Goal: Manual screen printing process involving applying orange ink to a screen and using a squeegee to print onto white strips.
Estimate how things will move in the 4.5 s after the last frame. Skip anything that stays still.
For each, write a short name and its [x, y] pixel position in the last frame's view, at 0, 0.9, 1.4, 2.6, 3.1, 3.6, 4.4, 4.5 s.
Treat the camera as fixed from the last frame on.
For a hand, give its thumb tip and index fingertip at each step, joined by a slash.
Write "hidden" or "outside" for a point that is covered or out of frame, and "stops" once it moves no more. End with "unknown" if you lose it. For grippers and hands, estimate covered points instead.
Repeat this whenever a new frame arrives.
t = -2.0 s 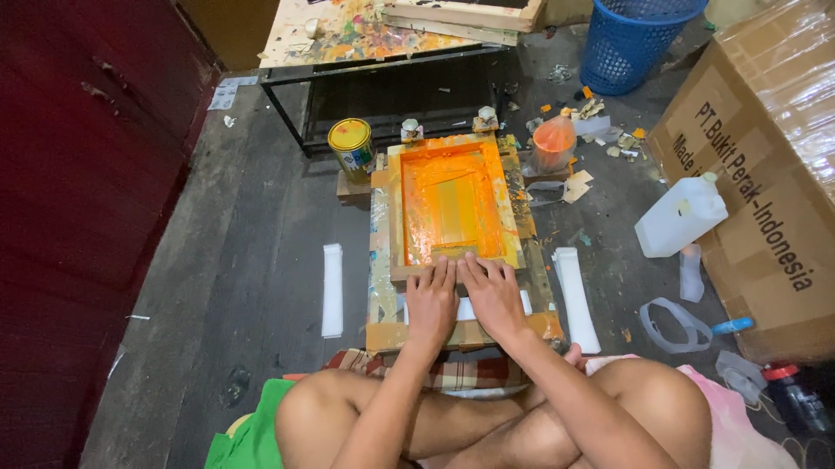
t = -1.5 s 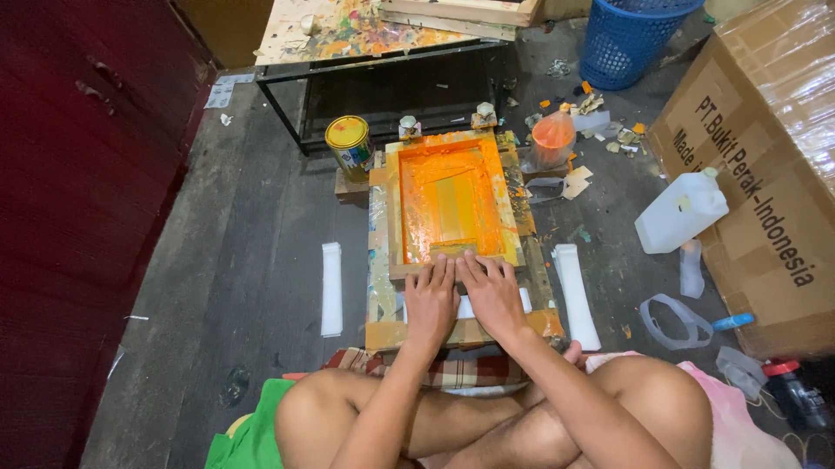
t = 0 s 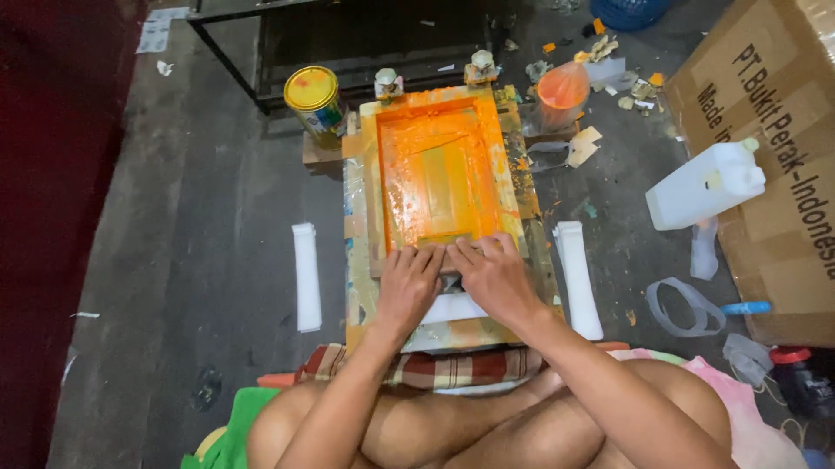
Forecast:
small wooden squeegee: [445, 255] [430, 152] [443, 203] [451, 253] stops
left hand: [438, 269]/[445, 244] [419, 157]/[424, 141] [428, 209]/[433, 198] [445, 270]/[448, 249] stops
right hand: [461, 258]/[447, 245] [442, 152]/[432, 142] [462, 198]/[444, 192] [472, 271]/[456, 249] stops

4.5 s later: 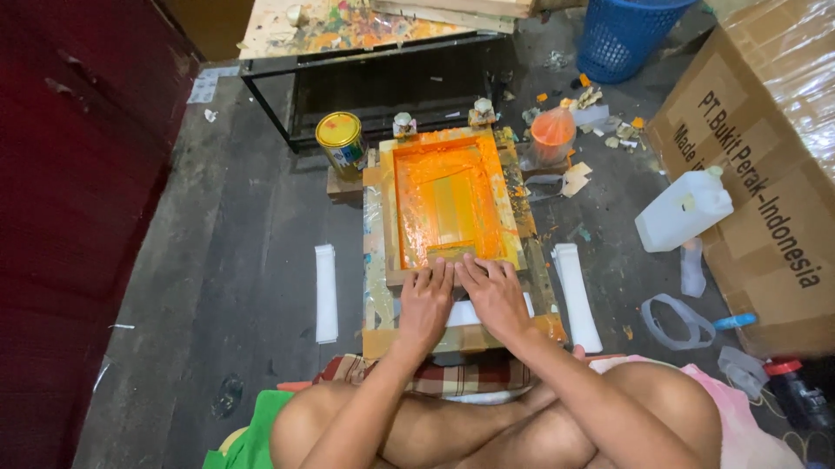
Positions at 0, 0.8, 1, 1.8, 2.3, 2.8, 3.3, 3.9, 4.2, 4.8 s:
small wooden squeegee: [451, 263] [439, 227] [435, 200] [441, 213] [452, 266] stops
left hand: [449, 284]/[451, 264] [432, 237]/[438, 221] [426, 205]/[432, 192] [428, 218]/[435, 209] [438, 278]/[440, 269] [442, 284]/[449, 264] stops
right hand: [469, 278]/[453, 263] [457, 227]/[437, 215] [450, 201]/[433, 188] [459, 210]/[440, 200] [473, 272]/[454, 259] [472, 284]/[455, 264] stops

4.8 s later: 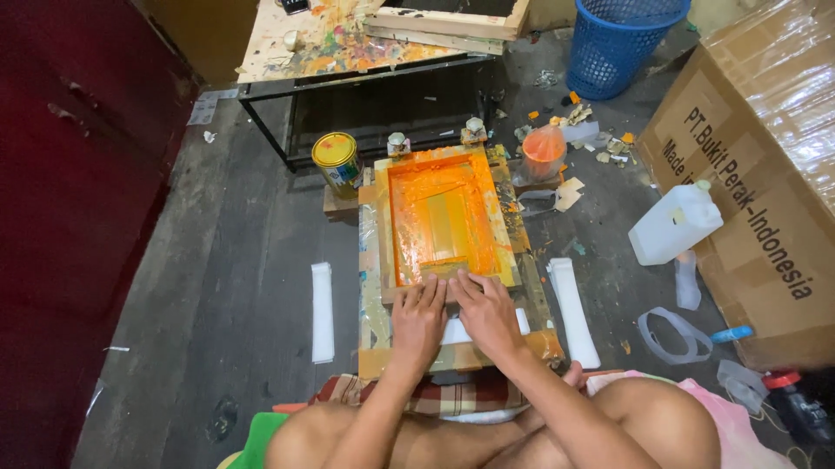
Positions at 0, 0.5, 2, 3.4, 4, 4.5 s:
small wooden squeegee: [447, 281] [444, 284] [437, 234] [448, 285] stops
left hand: [442, 303]/[445, 280] [434, 302]/[440, 277] [424, 239]/[429, 234] [442, 308]/[445, 285] [446, 317]/[448, 287] [413, 279]/[410, 274]
right hand: [462, 304]/[449, 281] [461, 302]/[447, 279] [457, 238]/[442, 227] [467, 302]/[449, 282] stops

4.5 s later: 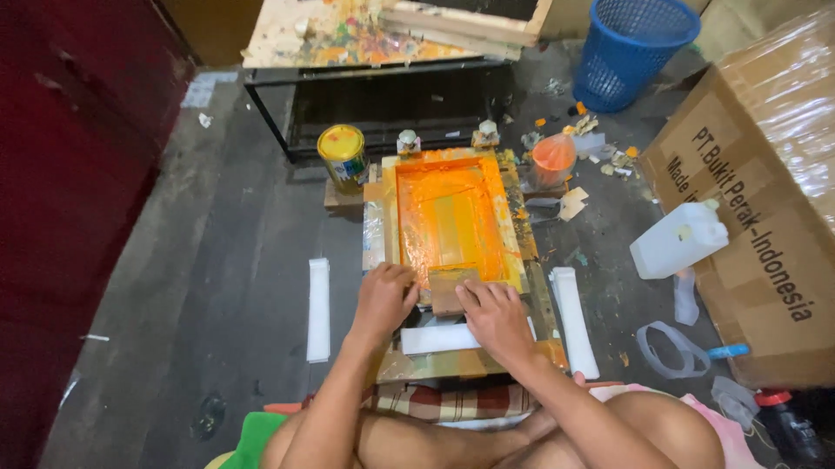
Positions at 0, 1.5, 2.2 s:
small wooden squeegee: [454, 289] [502, 254] [509, 255]
left hand: [420, 284]/[417, 278] [418, 305]/[410, 291] [411, 312]/[409, 291]
right hand: [469, 311]/[457, 289] [508, 259]/[516, 258] [512, 262]/[524, 268]

